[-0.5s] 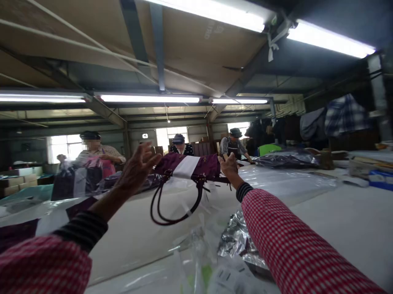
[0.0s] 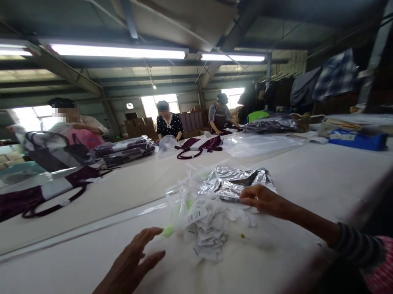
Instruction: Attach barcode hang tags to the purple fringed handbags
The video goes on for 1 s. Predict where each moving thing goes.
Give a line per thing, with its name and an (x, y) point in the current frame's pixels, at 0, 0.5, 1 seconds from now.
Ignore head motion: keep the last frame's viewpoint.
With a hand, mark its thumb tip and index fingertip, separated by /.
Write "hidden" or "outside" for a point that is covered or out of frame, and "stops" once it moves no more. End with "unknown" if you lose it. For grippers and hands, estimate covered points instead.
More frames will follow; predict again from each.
bunch of white barcode hang tags: (208, 225) (208, 225) (201, 199)
left hand: (158, 250)/(161, 234) (184, 242)/(182, 222) (165, 224)/(167, 215)
right hand: (242, 201)/(245, 207) (235, 240)/(232, 232) (205, 166)/(215, 169)

